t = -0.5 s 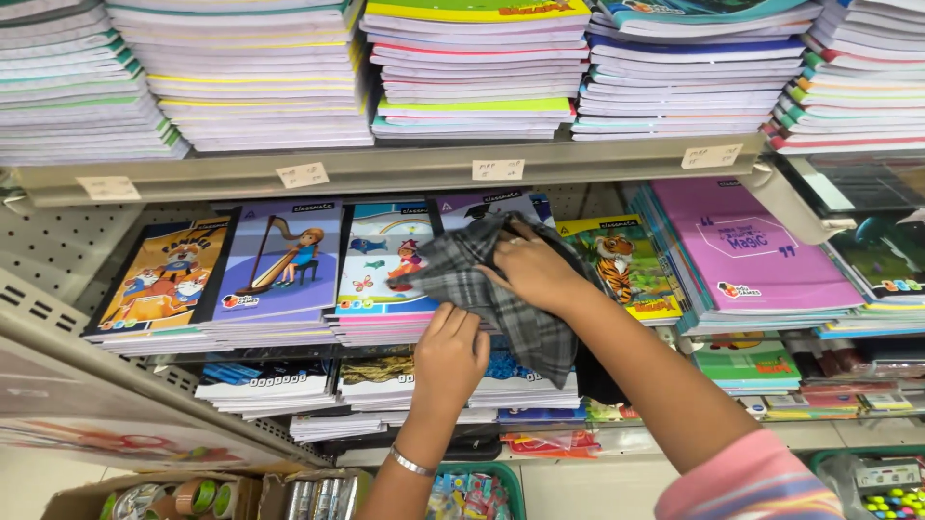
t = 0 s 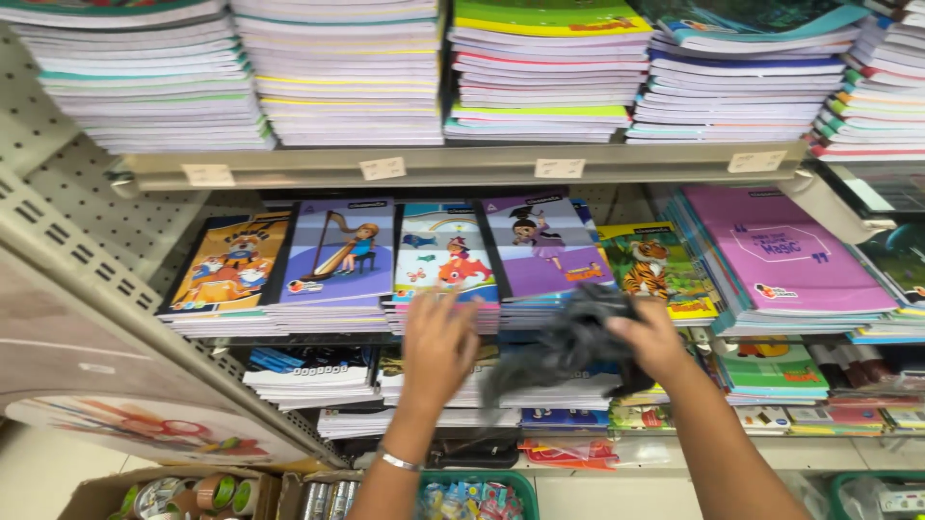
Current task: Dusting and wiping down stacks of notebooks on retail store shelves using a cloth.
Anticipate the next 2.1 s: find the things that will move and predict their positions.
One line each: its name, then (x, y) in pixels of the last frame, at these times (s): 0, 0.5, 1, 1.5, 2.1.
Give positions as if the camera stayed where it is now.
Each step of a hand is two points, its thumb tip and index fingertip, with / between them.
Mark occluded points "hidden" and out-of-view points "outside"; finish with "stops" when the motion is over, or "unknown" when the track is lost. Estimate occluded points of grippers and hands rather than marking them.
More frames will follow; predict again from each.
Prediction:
grey plaid cloth: (567, 344) (439, 295) (454, 279) (462, 311) (425, 285)
left hand: (469, 326)/(470, 303) (399, 268)/(389, 247) (394, 261)/(384, 242) (395, 266)/(386, 246) (352, 248)/(347, 244)
right hand: (600, 323)/(595, 308) (444, 216)/(456, 223) (420, 215)/(417, 196) (451, 260)/(441, 254) (375, 190)/(384, 173)

